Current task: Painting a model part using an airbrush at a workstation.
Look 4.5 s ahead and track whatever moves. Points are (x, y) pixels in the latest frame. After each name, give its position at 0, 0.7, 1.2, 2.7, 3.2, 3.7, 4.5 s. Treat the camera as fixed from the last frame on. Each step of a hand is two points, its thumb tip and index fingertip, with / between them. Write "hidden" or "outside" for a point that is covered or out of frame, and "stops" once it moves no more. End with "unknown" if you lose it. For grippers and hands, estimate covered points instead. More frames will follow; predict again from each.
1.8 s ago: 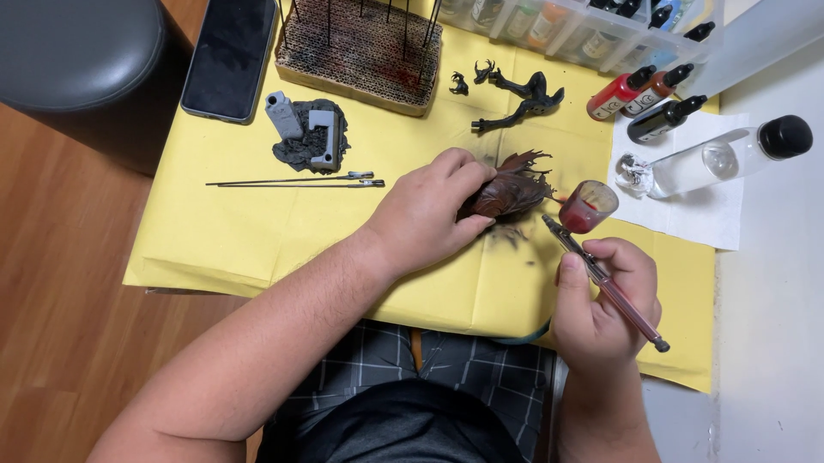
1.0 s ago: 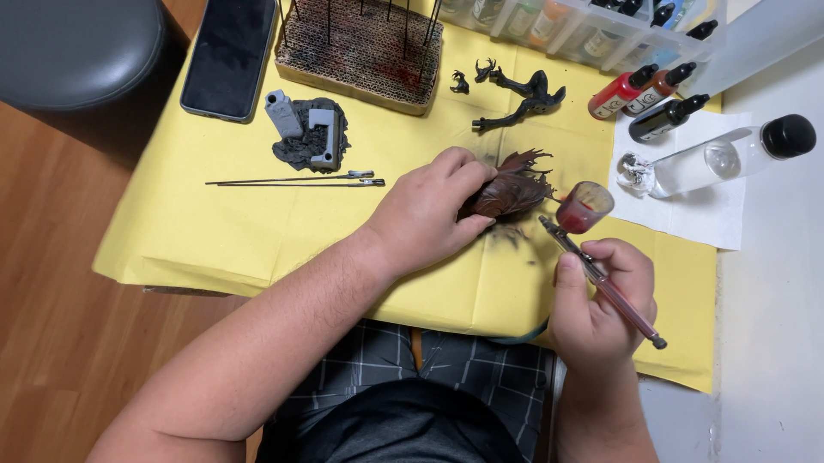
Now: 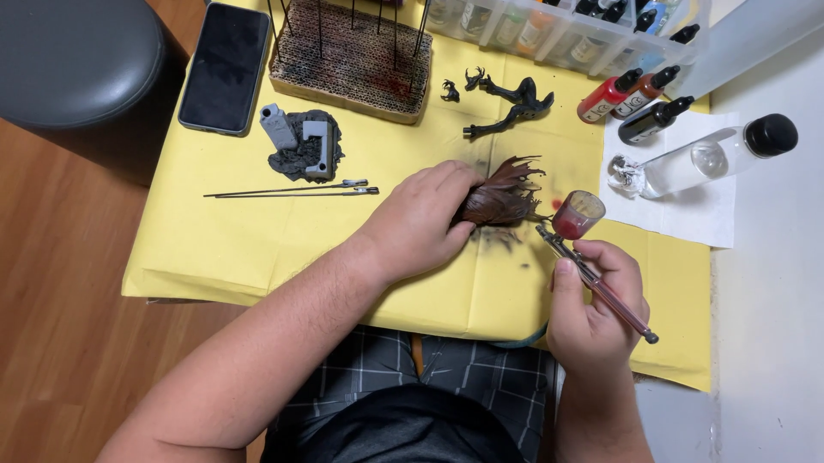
airbrush with red handle and paint cup: (592, 279) (585, 281) (578, 282) (590, 264) (576, 267) (573, 266) (614, 269)
right hand: (573, 256)/(579, 245) (565, 258)/(579, 253) (556, 259)/(570, 256) (570, 247)/(581, 240) (555, 246)/(568, 241) (550, 244)/(563, 240) (595, 251)/(612, 240)

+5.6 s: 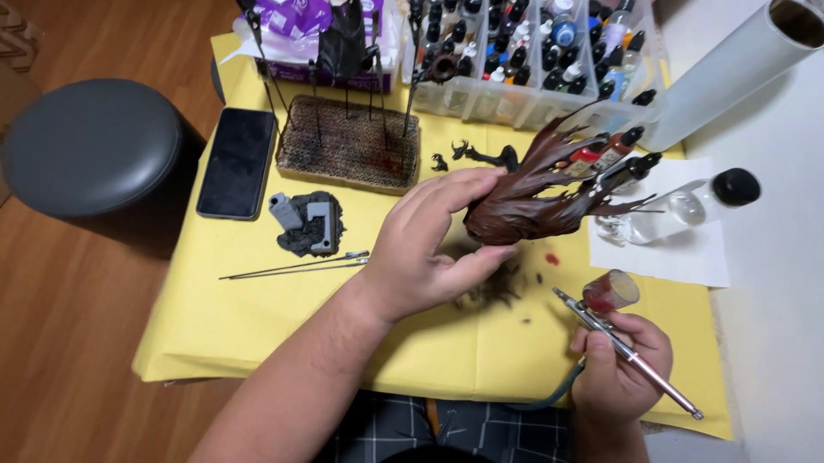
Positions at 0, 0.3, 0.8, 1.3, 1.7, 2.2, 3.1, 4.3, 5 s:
dark red-brown tattered cape model part: (538, 197) (534, 213) (535, 220) (535, 209) (503, 252) (497, 247) (495, 249) (485, 250) (485, 251)
airbrush with red handle and paint cup: (623, 350) (623, 351) (622, 350) (635, 354) (658, 362) (623, 336) (606, 338) (602, 335) (623, 327)
left hand: (511, 250)/(495, 179) (508, 260)/(488, 191) (508, 278)/(486, 199) (494, 244)/(506, 194) (460, 282)/(475, 237) (458, 278)/(470, 234) (455, 280)/(467, 236) (458, 279)/(460, 230) (458, 281)/(461, 232)
right hand: (599, 332)/(614, 323) (600, 332)/(616, 323) (598, 332)/(616, 323) (610, 338)/(625, 327) (625, 337)/(638, 324) (593, 317)/(602, 302) (576, 318)/(591, 308) (572, 318)/(586, 307) (595, 310)/(611, 297)

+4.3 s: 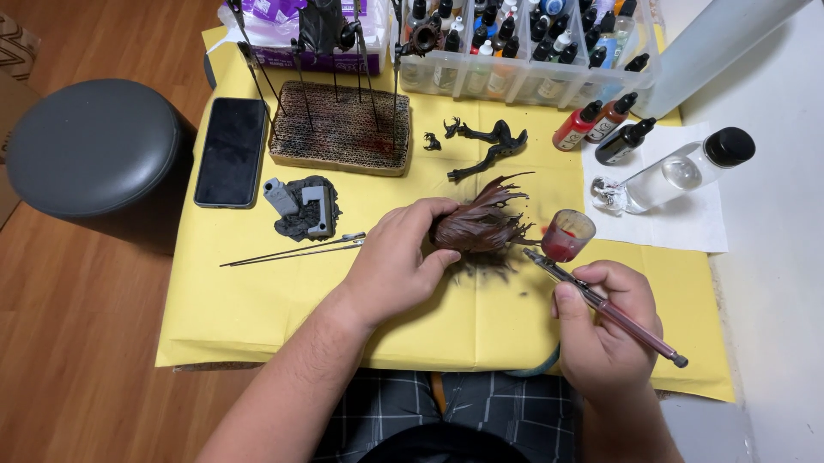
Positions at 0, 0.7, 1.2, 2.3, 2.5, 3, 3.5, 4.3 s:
airbrush with red handle and paint cup: (596, 301) (617, 292) (598, 293) (618, 294) (610, 298) (618, 300) (601, 301) (609, 303)
left hand: (454, 255)/(453, 207) (453, 257)/(455, 209) (455, 261)/(457, 214) (455, 261)/(455, 214) (454, 261)/(452, 216) (446, 260)/(453, 221) stops
right hand: (566, 286)/(580, 275) (589, 278)/(604, 264) (572, 277)/(579, 265) (589, 279)/(599, 262) (584, 283)/(589, 269) (592, 284)/(602, 274) (576, 288)/(583, 277) (584, 289)/(593, 280)

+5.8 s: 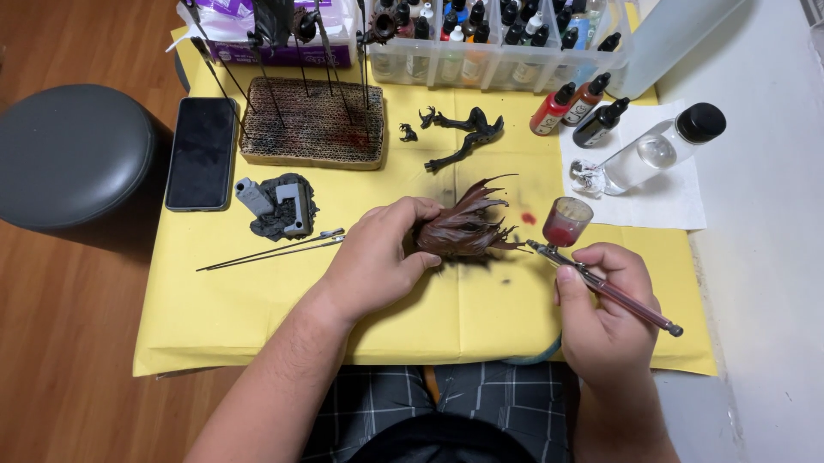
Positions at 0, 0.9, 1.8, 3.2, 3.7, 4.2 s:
airbrush with red handle and paint cup: (596, 283) (582, 282) (597, 283) (589, 283) (576, 291) (605, 296)
right hand: (569, 270)/(578, 260) (558, 268)/(563, 257) (571, 266)/(582, 248) (562, 268)/(573, 250) (544, 278)/(562, 257) (585, 283)/(599, 269)

